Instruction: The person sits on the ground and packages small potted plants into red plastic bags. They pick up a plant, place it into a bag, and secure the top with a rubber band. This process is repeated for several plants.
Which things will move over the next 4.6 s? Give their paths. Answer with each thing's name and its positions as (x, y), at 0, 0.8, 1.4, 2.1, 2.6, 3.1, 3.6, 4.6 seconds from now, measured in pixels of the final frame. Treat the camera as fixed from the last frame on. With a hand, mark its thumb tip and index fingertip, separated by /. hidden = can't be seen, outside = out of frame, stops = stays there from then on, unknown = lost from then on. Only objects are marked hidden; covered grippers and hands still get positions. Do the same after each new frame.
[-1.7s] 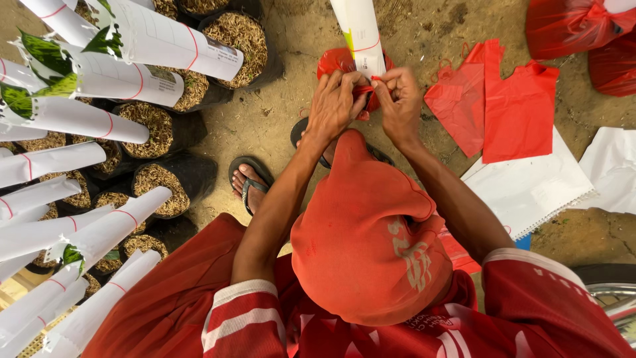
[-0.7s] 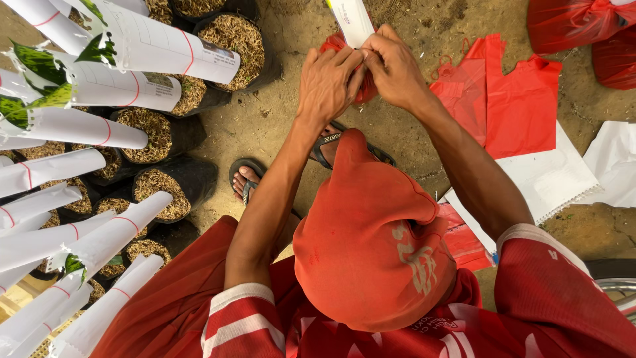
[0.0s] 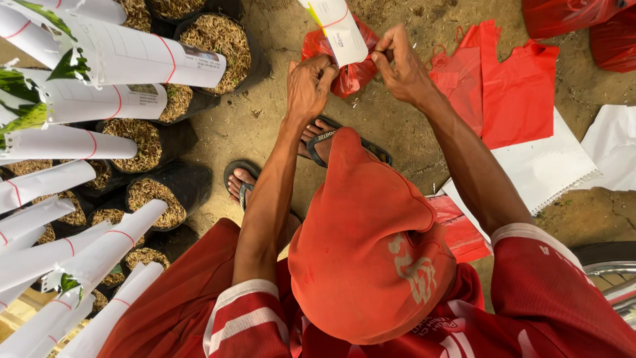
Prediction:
left hand: (333, 64)/(320, 79) (353, 82)/(350, 73) (347, 77)/(337, 71) (348, 80)/(337, 71) (348, 79)/(333, 73) (345, 75)/(330, 81) (348, 83)/(336, 79) (350, 81)/(344, 78)
right hand: (375, 54)/(384, 48) (374, 69)/(378, 72) (364, 84)/(354, 84) (352, 73)/(355, 75) (355, 76)/(353, 72) (356, 71)/(352, 70) stops

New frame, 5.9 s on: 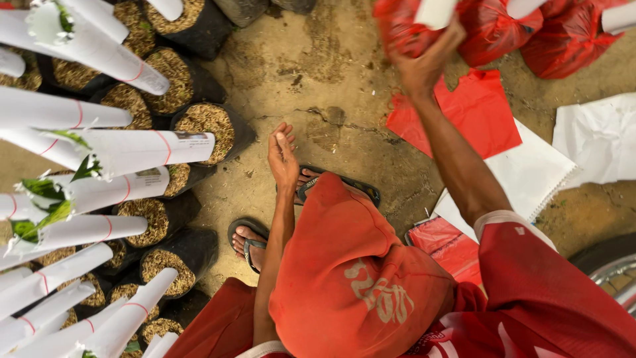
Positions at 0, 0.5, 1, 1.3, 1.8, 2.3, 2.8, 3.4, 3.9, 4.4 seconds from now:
paper-wrapped plant in tied red bag: (417, 22) (443, 18) stops
red plastic bag: (481, 114) (481, 114) (481, 122) (440, 129) (395, 138) (346, 138) (323, 121) (339, 113) (331, 134) (321, 133)
red plastic bag: (409, 121) (409, 121) (432, 127) (434, 144) (429, 121) (445, 132) stops
left hand: (280, 135)/(284, 125) (280, 134)/(287, 132) (297, 134)/(303, 132) (348, 135)/(350, 128) (358, 131)/(361, 130) (352, 130)/(341, 122) (278, 137)/(269, 127) (305, 130)/(277, 115) (293, 144)/(293, 125) (295, 145)/(275, 136)
right hand: (395, 42)/(453, 15) (446, 104)/(469, 95) (462, 123)/(467, 121) (445, 119)/(442, 120) (453, 115)/(449, 117) (357, 147)/(360, 144) (382, 114)/(389, 116) (373, 102)/(374, 105) (376, 122)/(378, 114) (348, 105)/(351, 107)

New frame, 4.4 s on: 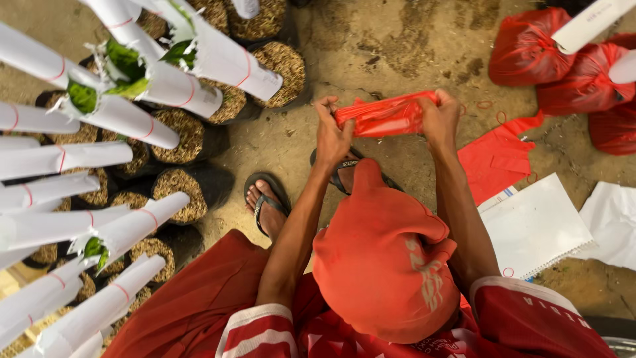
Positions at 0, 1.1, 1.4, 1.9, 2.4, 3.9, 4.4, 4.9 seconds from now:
paper-wrapped plant in black pot: hidden (371, 47) (375, 70) (377, 97) (361, 75) (364, 76) (356, 80) (381, 83)
red plastic bag: (386, 115) (359, 115) (349, 122) (339, 117) (344, 113) (335, 100) (359, 110) (372, 111)
left hand: (348, 118)/(332, 101) (349, 119)/(336, 94) (354, 125)/(324, 92) (353, 147)/(331, 92) (357, 124)/(322, 86) (350, 96)/(337, 102) (336, 102)/(330, 101) (346, 88)/(342, 94)
right hand: (416, 99)/(417, 102) (404, 76)/(394, 80) (405, 93)/(393, 92) (410, 101)/(398, 97) (393, 96)/(396, 102) (384, 106)/(379, 116) (398, 77)/(399, 82) (421, 78)/(419, 68)

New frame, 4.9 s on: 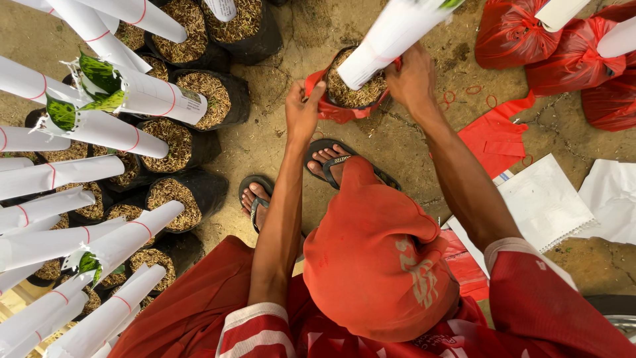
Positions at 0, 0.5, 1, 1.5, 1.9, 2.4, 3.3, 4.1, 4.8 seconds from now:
paper-wrapped plant in black pot: (356, 76) (362, 59) (363, 71) (365, 99) (364, 106) (364, 85) (367, 67) (371, 100) (372, 126)
red plastic bag: (348, 105) (357, 92) (360, 101) (346, 116) (343, 122) (358, 108) (364, 89) (371, 89) (374, 115)
left hand: (320, 83)/(317, 89) (324, 48)/(317, 53) (341, 49)/(322, 37) (357, 81)/(356, 75) (353, 78)/(348, 62) (312, 104)/(303, 94) (340, 63)/(339, 61) (365, 81)/(361, 65) (379, 111)/(379, 96)
right hand: (397, 67)/(394, 56) (406, 55)/(405, 25) (391, 44)/(386, 39) (377, 63)/(377, 64) (377, 74)/(378, 72) (410, 83)/(415, 82) (396, 68)/(396, 49) (388, 81)/(385, 78) (391, 95)/(390, 98)

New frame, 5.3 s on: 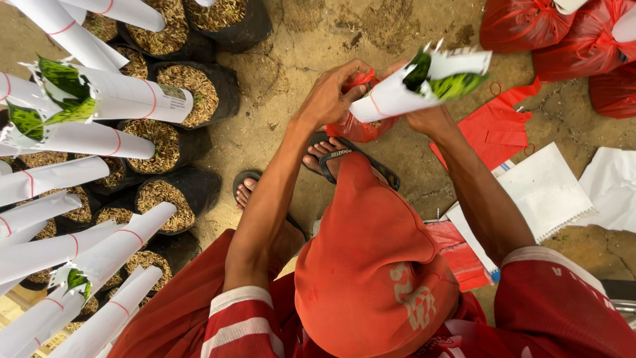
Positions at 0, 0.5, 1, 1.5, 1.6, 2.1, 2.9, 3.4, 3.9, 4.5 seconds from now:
paper-wrapped plant in black pot: (364, 107) (362, 119) (361, 121) (358, 123) (357, 121) (356, 113) (365, 111) (362, 112) (360, 101) (366, 97)
red plastic bag: (358, 121) (352, 123) (349, 124) (344, 130) (344, 129) (362, 98) (359, 95) (363, 99) (353, 110) (360, 86)
left hand: (364, 91)/(364, 77) (362, 100)/(361, 47) (360, 109)/(361, 47) (357, 116)/(352, 45) (356, 116)/(354, 47) (359, 95)/(362, 69) (360, 92)/(354, 81) (360, 97)/(351, 88) (357, 86)/(359, 78) (353, 87)/(354, 85)
right hand: (383, 96)/(382, 90) (371, 108)/(366, 103) (372, 107)/(366, 103) (378, 118)/(373, 116) (379, 118)/(372, 114) (373, 105)/(364, 104) (368, 79)/(372, 83) (362, 94)/(365, 99) (370, 75)/(370, 78) (373, 54)/(379, 46)

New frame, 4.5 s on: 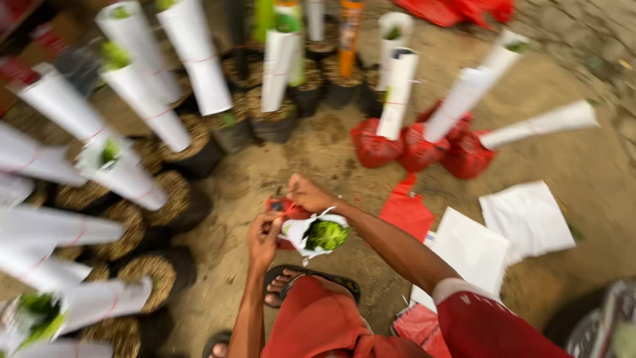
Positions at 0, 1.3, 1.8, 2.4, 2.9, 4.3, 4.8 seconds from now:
paper-wrapped plant in black pot: (292, 225) (288, 225) (288, 224) (286, 226) (287, 232) (286, 239) (290, 241)
red plastic bag: (285, 219) (292, 239) (289, 236) (288, 239) (289, 245) (278, 234) (283, 238)
left hand: (279, 220)/(280, 219) (271, 210)/(273, 213) (266, 210)/(270, 211) (270, 219)/(272, 214) (274, 219)/(264, 211) (278, 226)/(260, 222) (281, 227)/(262, 223)
right hand: (288, 195)/(291, 189) (282, 205)/(283, 200) (289, 197)/(289, 200) (284, 212)/(282, 209) (291, 215)/(286, 203) (286, 230)/(280, 228) (286, 228)/(281, 225)

